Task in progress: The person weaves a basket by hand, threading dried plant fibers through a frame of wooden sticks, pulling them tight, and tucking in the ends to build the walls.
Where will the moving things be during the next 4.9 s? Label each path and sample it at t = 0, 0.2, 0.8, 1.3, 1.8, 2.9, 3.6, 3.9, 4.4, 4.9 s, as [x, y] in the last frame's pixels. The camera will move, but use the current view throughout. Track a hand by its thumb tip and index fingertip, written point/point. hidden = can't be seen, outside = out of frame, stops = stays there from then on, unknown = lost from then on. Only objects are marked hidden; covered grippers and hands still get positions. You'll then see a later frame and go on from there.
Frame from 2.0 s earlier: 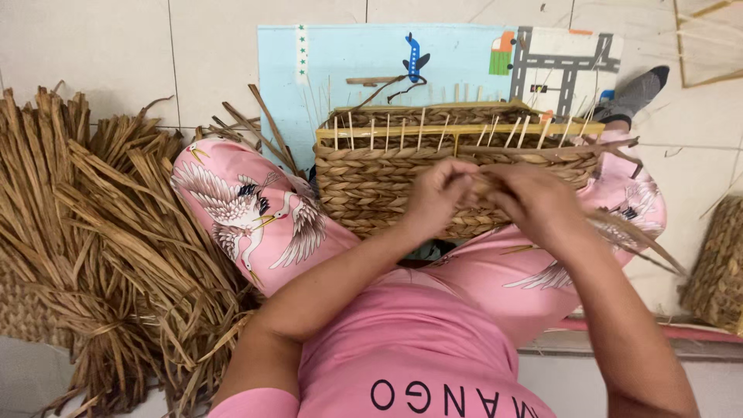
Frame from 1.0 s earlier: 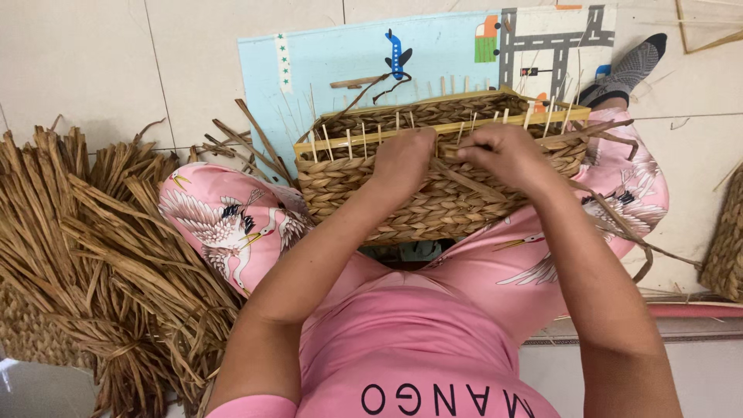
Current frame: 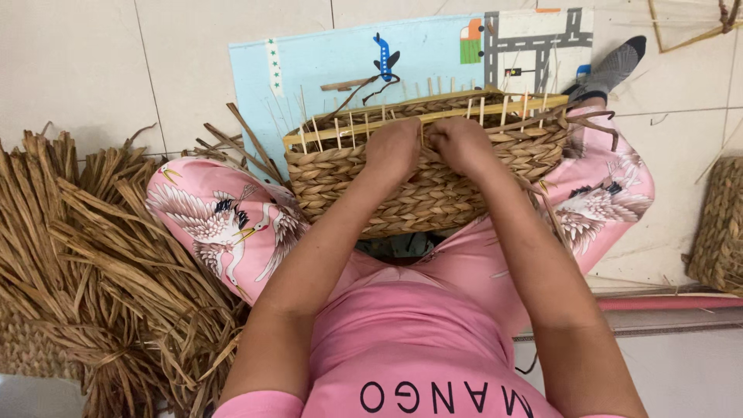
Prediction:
thin dried brown fiber strand: [525, 186] [527, 187] [518, 226] [515, 228] [514, 207] [493, 234] [594, 152] [590, 159] [596, 128] [544, 172]
left hand: [408, 143]/[412, 139] [413, 140]/[410, 137] [401, 158]/[395, 156] [417, 153]/[422, 151] [428, 154]/[426, 152] [435, 144]/[441, 138] [433, 159]/[432, 149] [440, 159]/[439, 150] [439, 155]/[438, 149] [439, 151]/[435, 154]
right hand: [432, 140]/[429, 140] [443, 133]/[442, 136] [480, 164]/[479, 164] [471, 183]/[476, 172] [461, 130]/[451, 138] [501, 172]/[518, 167] [478, 168]/[475, 160] [432, 218]/[432, 217] [445, 171]/[439, 173] [472, 169]/[481, 164]

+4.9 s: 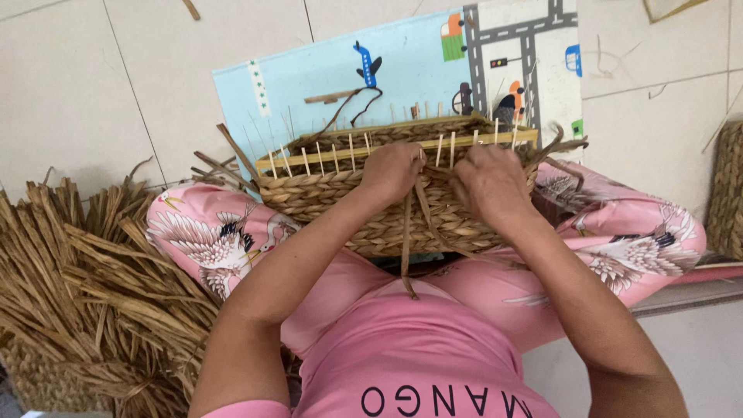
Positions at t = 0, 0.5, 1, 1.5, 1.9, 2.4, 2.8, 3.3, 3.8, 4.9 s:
thin dried brown fiber strand: [528, 180] [532, 160] [546, 178] [528, 161] [526, 191] [529, 188] [552, 110] [522, 126] [522, 176] [516, 159]
left hand: [420, 164]/[416, 167] [426, 166]/[428, 163] [430, 171]/[427, 165] [431, 162]/[431, 164] [432, 163]/[425, 160] [434, 163]/[440, 158] [445, 164]/[435, 159] [438, 164]/[434, 162] [443, 161]/[439, 165] [455, 165]/[453, 158]
right hand: [453, 182]/[462, 176] [434, 215]/[429, 218] [448, 166]/[444, 166] [470, 167]/[467, 157] [481, 194]/[490, 182] [477, 199]/[491, 191] [477, 161]/[484, 161] [457, 176]/[455, 179] [483, 178]/[483, 171] [465, 164]/[461, 158]

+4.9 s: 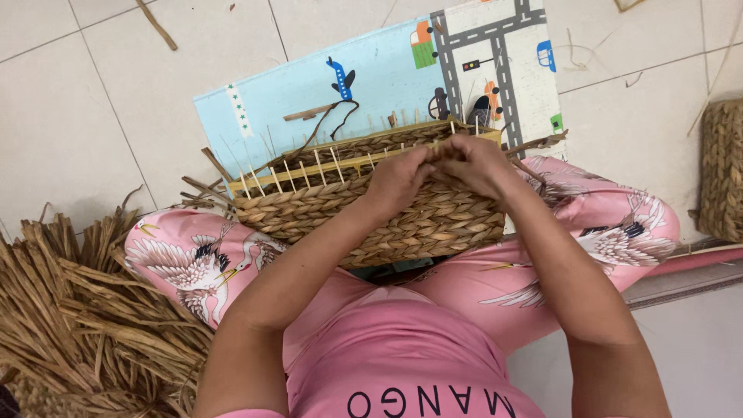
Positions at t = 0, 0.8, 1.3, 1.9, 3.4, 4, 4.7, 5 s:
rectangular woven fiber basket: [371, 194] [371, 192] [370, 193] [367, 195] [369, 192] [357, 198] [410, 189] [404, 189]
thin dried brown fiber strand: [493, 157] [497, 191] [500, 189] [527, 141] [534, 143] [529, 160] hidden hidden
left hand: [433, 167]/[429, 161] [438, 158]/[431, 161] [454, 176]/[453, 169] [447, 159]/[444, 160] [469, 161]/[467, 160] [465, 168]/[464, 163] [298, 136]/[303, 120] [68, 304]/[67, 310]
right hand: [444, 166]/[440, 160] [465, 172]/[473, 171] [469, 169]/[475, 152] [460, 174]/[460, 177] [500, 156]/[506, 141] [475, 178]/[474, 169] [505, 162]/[524, 161] [501, 153]/[516, 150]

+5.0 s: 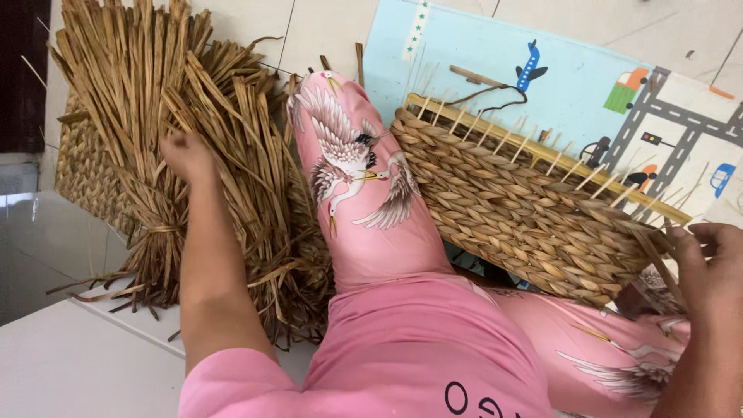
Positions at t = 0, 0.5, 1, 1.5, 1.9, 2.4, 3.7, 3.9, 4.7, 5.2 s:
rectangular woven fiber basket: [528, 207] [529, 201] [528, 196] [528, 196] [528, 196] [505, 182] [498, 175] [501, 177] [500, 176] [489, 175]
long flat tan fiber strand: [203, 163] [212, 162] [192, 67] [522, 166] [632, 221] outside outside outside outside [731, 277]
left hand: [189, 123]/[185, 128] [222, 166]/[213, 170] [210, 82]/[205, 87] [283, 176]/[291, 171] [378, 110]/[386, 96] [679, 223]/[680, 218] [645, 205]/[649, 206] [645, 205]/[649, 197] [658, 214]/[647, 210] [657, 215]/[651, 211]
right hand: [678, 232]/[693, 239] [644, 231]/[656, 231] [580, 196]/[578, 193] outside/[723, 174] outside [702, 246]/[714, 231] [649, 216]/[655, 212] [675, 235]/[686, 225] [674, 238]/[692, 232] [666, 224]/[663, 211]

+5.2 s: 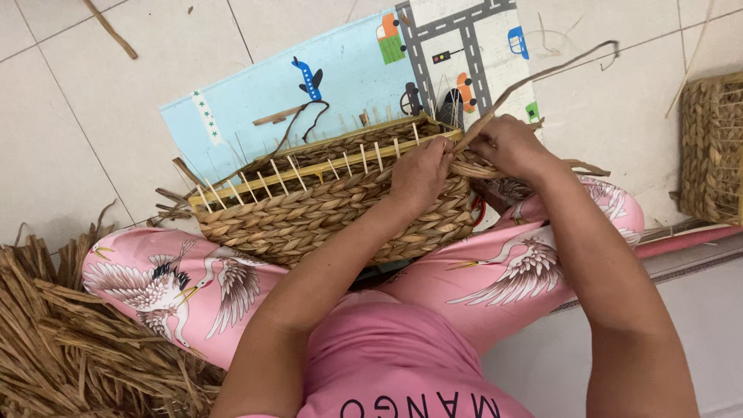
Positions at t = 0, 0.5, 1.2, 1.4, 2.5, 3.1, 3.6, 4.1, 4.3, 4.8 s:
long flat tan fiber strand: [528, 170] [529, 173] [526, 178] [530, 172] [528, 173] [524, 173] [522, 177] [544, 174] [543, 171] [572, 105]
left hand: [451, 155]/[447, 153] [452, 156]/[450, 153] [449, 156]/[451, 147] [448, 160]/[449, 151] [447, 157]/[449, 153] [447, 162]/[453, 151] [447, 162]/[452, 154] [467, 144]/[478, 135] [473, 136]/[475, 131] [463, 158]/[461, 147]
right hand: [475, 148]/[470, 138] [469, 149]/[464, 135] [483, 157]/[478, 142] [470, 142]/[463, 135] [468, 140]/[464, 131] [493, 129]/[493, 118] [516, 135]/[519, 135] [646, 86]/[625, 101] [577, 115]/[568, 123] [502, 131]/[503, 115]

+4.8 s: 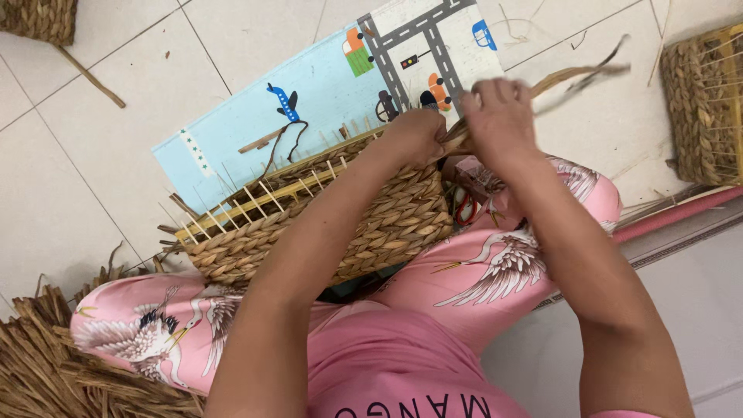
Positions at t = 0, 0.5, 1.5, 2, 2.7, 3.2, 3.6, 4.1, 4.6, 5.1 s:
rectangular woven fiber basket: [319, 209] [304, 223] [267, 234] [247, 231] [261, 218] [210, 247] [231, 232] [239, 229] [248, 224] [253, 216]
long flat tan fiber strand: [534, 92] [420, 85] [227, 156] [272, 174] [320, 223] [285, 264] [300, 250] [298, 246] [299, 241] [334, 222]
left hand: [438, 158]/[435, 148] [376, 138]/[373, 130] [170, 310]/[161, 296] [172, 277]/[161, 259] [180, 274]/[164, 261] [183, 264]/[181, 263] [184, 258]/[174, 262] [198, 254]/[194, 246] [216, 254]/[212, 245] [210, 258]/[201, 251]
right hand: [468, 127]/[465, 111] [404, 156]/[404, 134] [277, 155]/[280, 129] [257, 174]/[241, 143] [216, 242]/[222, 243] [190, 287]/[142, 252] [216, 268]/[196, 264] [250, 312]/[250, 283] [283, 210]/[272, 148] [223, 229]/[225, 219]

